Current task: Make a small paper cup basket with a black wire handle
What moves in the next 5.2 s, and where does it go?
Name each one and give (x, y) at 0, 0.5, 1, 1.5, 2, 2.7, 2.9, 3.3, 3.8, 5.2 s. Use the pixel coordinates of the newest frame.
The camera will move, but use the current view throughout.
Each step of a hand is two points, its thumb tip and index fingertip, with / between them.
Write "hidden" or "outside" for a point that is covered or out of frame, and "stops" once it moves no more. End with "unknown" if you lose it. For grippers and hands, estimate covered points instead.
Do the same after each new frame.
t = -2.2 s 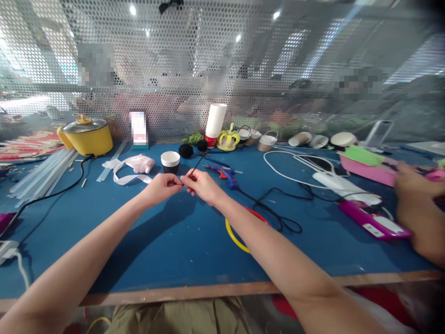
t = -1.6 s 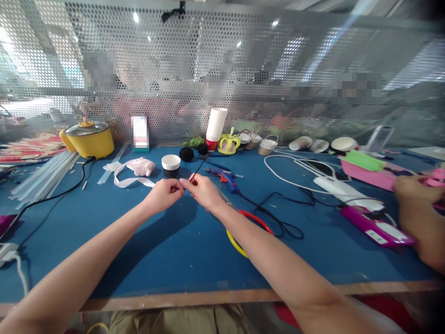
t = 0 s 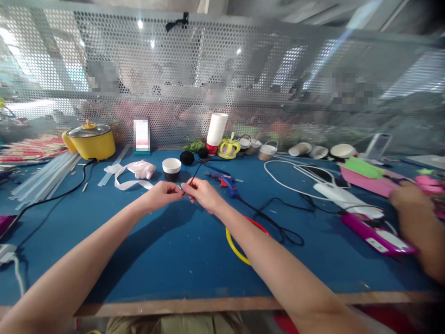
thin black wire: (195, 174) (191, 173) (191, 174) (191, 174) (189, 173) (189, 175) (187, 175) (173, 162) (169, 165) (166, 159)
left hand: (185, 196)/(181, 200) (185, 195)/(181, 199) (184, 196)/(181, 200) (185, 196)/(181, 201) (185, 195)/(181, 200) (184, 198)/(180, 202) (183, 193)/(179, 197) (181, 181)/(179, 184) (180, 180)/(178, 186) (175, 173)/(170, 177)

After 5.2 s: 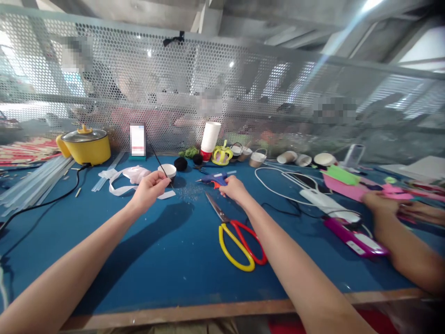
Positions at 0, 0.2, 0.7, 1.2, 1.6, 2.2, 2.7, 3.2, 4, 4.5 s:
blue hot glue gun: hidden (216, 170) (203, 192) (201, 193) stops

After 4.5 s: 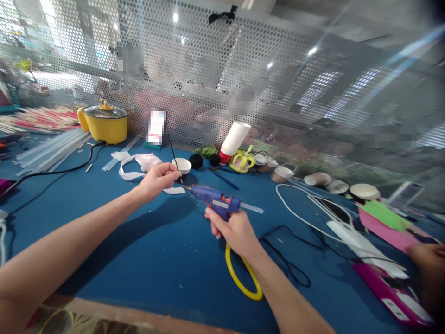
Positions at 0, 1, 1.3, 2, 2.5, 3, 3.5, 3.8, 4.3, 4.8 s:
thin black wire: (175, 161) (175, 162) (178, 161) (201, 192) (210, 198) (216, 195) (217, 194) (219, 194) (233, 195) (235, 193)
blue hot glue gun: (216, 199) (238, 185) (236, 189) (243, 196) stops
left hand: (182, 173)/(175, 177) (183, 173)/(175, 177) (185, 176)/(178, 179) (203, 209)/(197, 213) (205, 222)/(195, 224) (196, 213)/(192, 215) (195, 213)/(191, 217) (193, 211)/(191, 214) (203, 201)/(198, 207) (199, 200)/(193, 203)
right hand: (206, 209)/(208, 221) (230, 191)/(231, 192) (229, 187)/(233, 196) (196, 200)/(189, 189) (200, 218)/(199, 214) (200, 207)/(205, 209) (198, 205)/(204, 208) (197, 203)/(205, 206) (214, 189)/(214, 196) (210, 192)/(214, 198)

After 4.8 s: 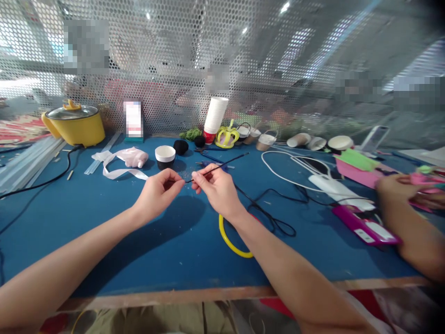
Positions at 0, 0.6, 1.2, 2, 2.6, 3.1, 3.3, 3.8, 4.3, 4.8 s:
thin black wire: (216, 168) (212, 169) (217, 169) (211, 169) (211, 171) (215, 168) (217, 169) (209, 171) (209, 170) (205, 173)
left hand: (184, 183)/(180, 186) (189, 184)/(184, 189) (186, 188)/(183, 192) (181, 184)/(180, 186) (188, 186)/(183, 191) (184, 185)/(182, 189) (186, 189)/(185, 193) (188, 187)/(184, 191) (180, 188)/(182, 192) (191, 188)/(187, 192)

